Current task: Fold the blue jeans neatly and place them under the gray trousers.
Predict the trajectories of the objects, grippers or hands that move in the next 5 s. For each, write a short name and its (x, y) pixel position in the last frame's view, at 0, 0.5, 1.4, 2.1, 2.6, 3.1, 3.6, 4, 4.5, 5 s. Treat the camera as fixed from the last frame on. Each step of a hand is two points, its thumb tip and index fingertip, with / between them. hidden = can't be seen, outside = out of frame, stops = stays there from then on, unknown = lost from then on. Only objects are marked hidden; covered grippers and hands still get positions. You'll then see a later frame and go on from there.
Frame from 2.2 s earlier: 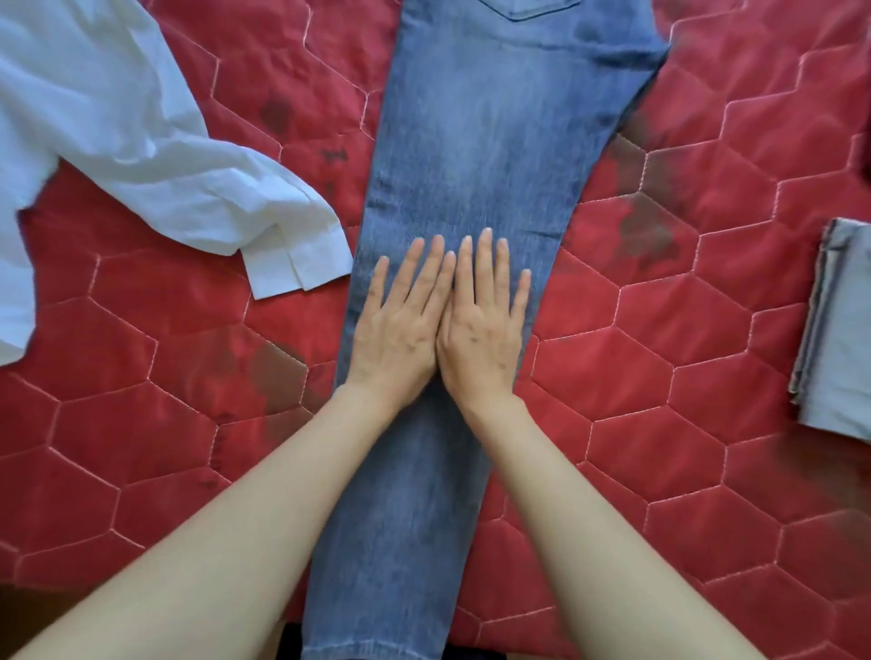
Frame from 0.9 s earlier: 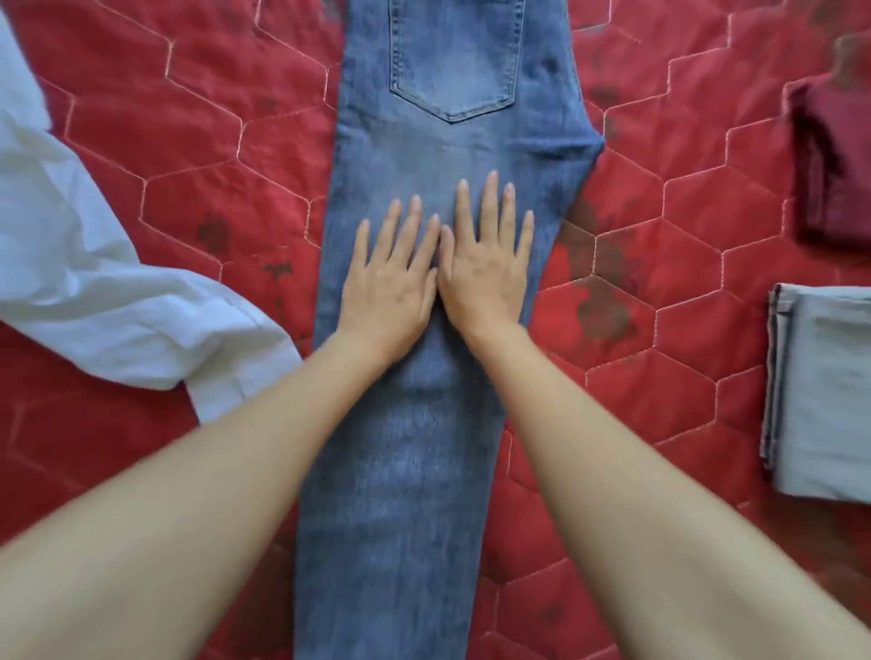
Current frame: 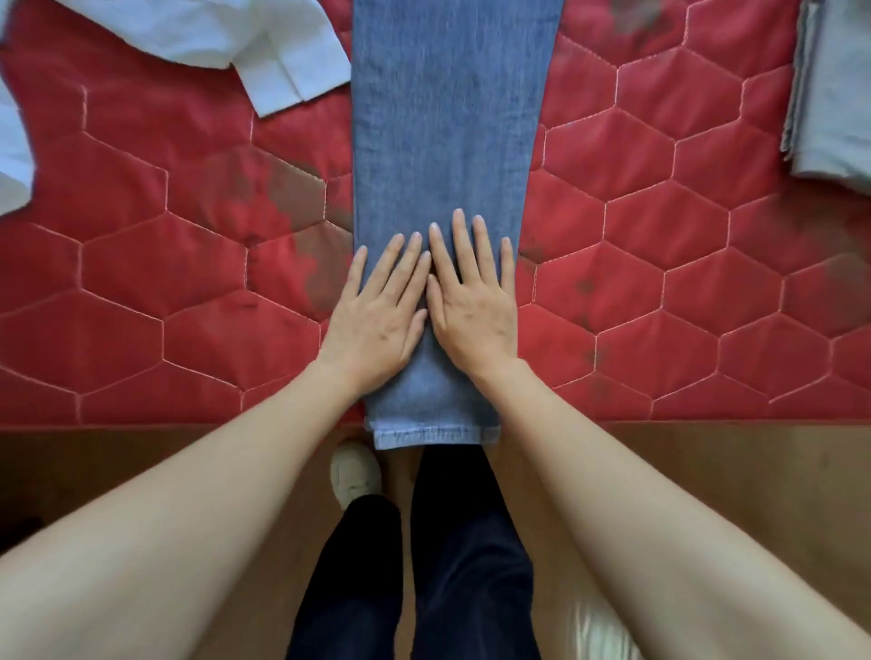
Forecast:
blue jeans: (449, 75) (449, 75) (472, 3) (462, 44) (451, 103) (449, 92) (457, 95) (457, 95) (457, 95) (462, 85)
left hand: (417, 307)/(416, 256) (369, 420)/(401, 388) (337, 475)/(361, 384) (412, 20)/outside (389, 145)/(365, 107) (396, 15)/(391, 18) (444, 266)/(455, 219) (408, 293)/(401, 242) (421, 325)/(400, 252) (370, 285)/(387, 262)
right hand: (435, 278)/(440, 232) (458, 431)/(441, 386) (657, 467)/(663, 417) (588, 14)/outside (509, 105)/(520, 87) (509, 43)/(515, 59) (496, 232)/(496, 192) (489, 315)/(504, 273) (477, 301)/(506, 249) (518, 286)/(507, 264)

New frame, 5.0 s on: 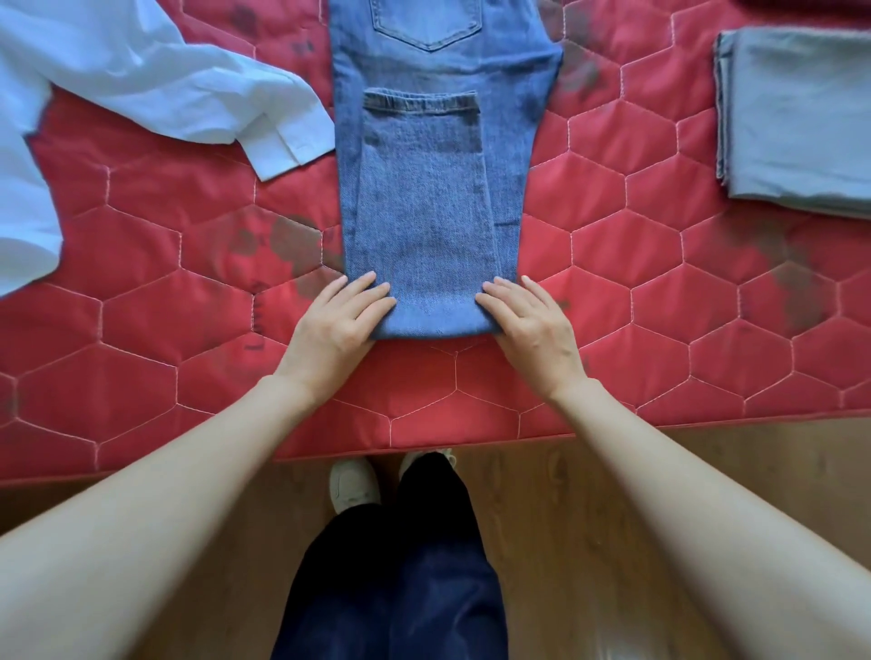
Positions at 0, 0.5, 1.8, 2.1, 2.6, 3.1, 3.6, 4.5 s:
blue jeans: (435, 143) (434, 154) (419, 116) (418, 106) (418, 106) (418, 106) (427, 135) (450, 216)
left hand: (365, 321)/(380, 299) (365, 372)/(358, 347) outside (401, 48)/(399, 4) (421, 131)/(409, 86) (376, 253)/(356, 211) (444, 65)/(453, 21) (389, 281)/(369, 230)
right hand: (500, 312)/(488, 293) (527, 351)/(531, 336) outside (409, 23)/outside (463, 77)/(476, 39) (484, 233)/(505, 201) (458, 214)/(483, 180) (443, 256)/(457, 220)

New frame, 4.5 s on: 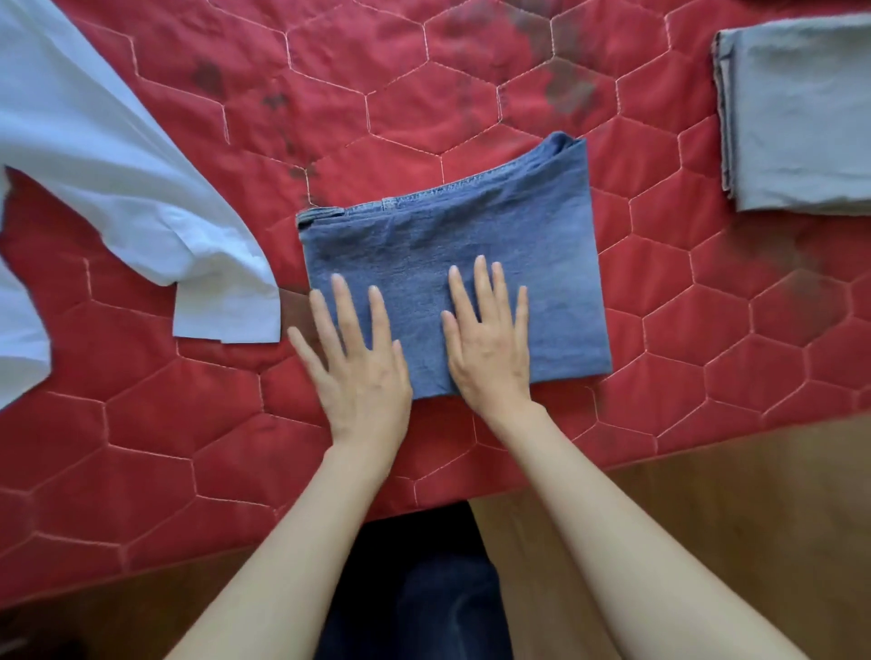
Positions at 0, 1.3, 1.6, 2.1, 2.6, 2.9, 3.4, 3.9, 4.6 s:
blue jeans: (456, 279) (455, 282) (455, 282) (453, 279) (452, 290) (457, 338) (580, 299) outside (821, 115)
left hand: (397, 345)/(371, 294) (393, 279)/(380, 226) (386, 274)/(371, 222) (387, 321)/(361, 266) (380, 299)/(334, 241) (376, 338)/(338, 271) (485, 285)/(458, 207) (839, 146)/(832, 69) (807, 99)/(802, 35)
right hand: (450, 312)/(460, 270) (515, 286)/(528, 243) (454, 238)/(456, 192) (545, 243)/(572, 202) (550, 274)/(577, 229) (556, 333)/(587, 290) (696, 289)/(747, 234) outside outside

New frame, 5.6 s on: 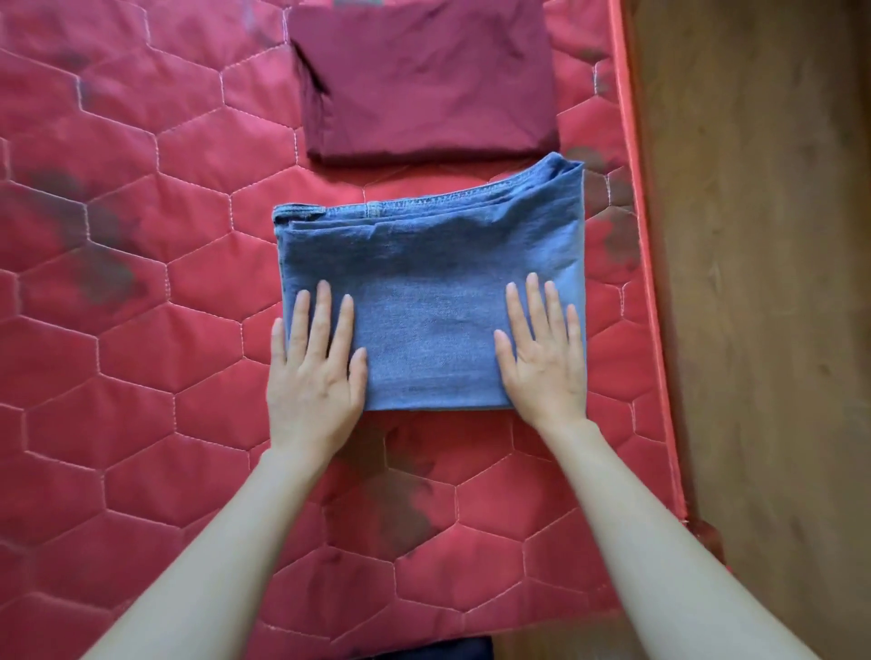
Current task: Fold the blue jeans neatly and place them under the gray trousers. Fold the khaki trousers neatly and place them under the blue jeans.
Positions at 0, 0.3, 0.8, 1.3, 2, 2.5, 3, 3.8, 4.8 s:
left hand: (358, 349)/(342, 301) (418, 323)/(412, 270) (347, 271)/(316, 217) (197, 477)/(170, 435) outside outside outside outside outside
right hand: (503, 334)/(518, 291) (483, 302)/(487, 253) (527, 253)/(542, 204) (311, 425)/(297, 386) outside outside outside outside outside

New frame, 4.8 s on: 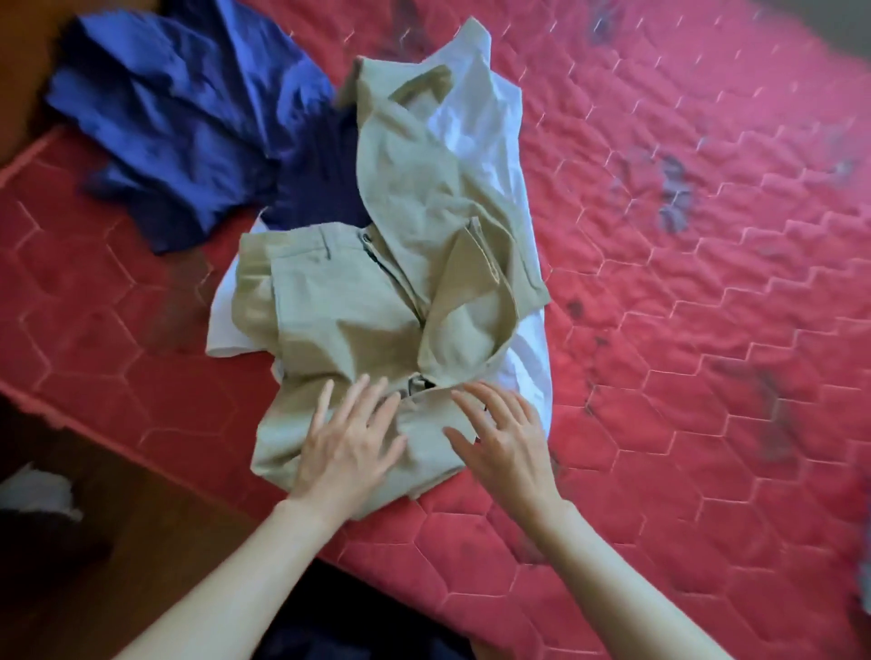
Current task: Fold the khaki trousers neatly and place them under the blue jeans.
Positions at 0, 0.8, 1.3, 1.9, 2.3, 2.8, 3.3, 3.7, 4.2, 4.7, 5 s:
khaki trousers: (395, 320) (398, 317) (379, 312) (359, 334) (155, 400) hidden hidden hidden hidden hidden hidden
left hand: (402, 433)/(387, 408) (330, 239)/(317, 216) (289, 279)/(271, 273) (208, 279)/(242, 270) unknown
right hand: (448, 426)/(458, 398) (398, 232)/(397, 194) (382, 277)/(349, 241) (454, 320)/(454, 310) (491, 344)/(514, 346) unknown

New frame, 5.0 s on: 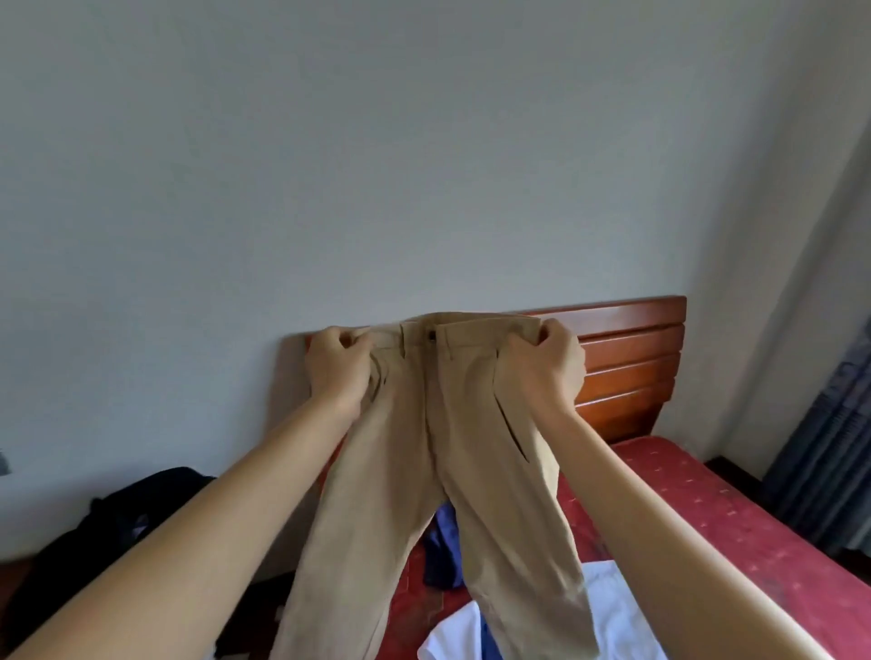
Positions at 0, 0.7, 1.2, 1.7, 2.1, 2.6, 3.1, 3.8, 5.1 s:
khaki trousers: (438, 469) (395, 532) (347, 556) (312, 545) (317, 540) (336, 527) (376, 427) (437, 382) (490, 346)
left hand: (366, 337)/(365, 344) (405, 381)/(395, 376) (336, 461)/(344, 447) (308, 450)/(316, 433) (292, 440)/(301, 427) (294, 418)/(298, 398) (356, 349)/(349, 343) (454, 288)/(438, 301) (445, 349)/(453, 347)
right hand: (520, 342)/(528, 350) (408, 421)/(385, 375) (402, 393)/(386, 393) (371, 403)/(358, 408) (391, 421)/(389, 421) (412, 406)/(409, 409) (445, 341)/(440, 343) (438, 287)/(455, 280) (573, 153)/(596, 182)

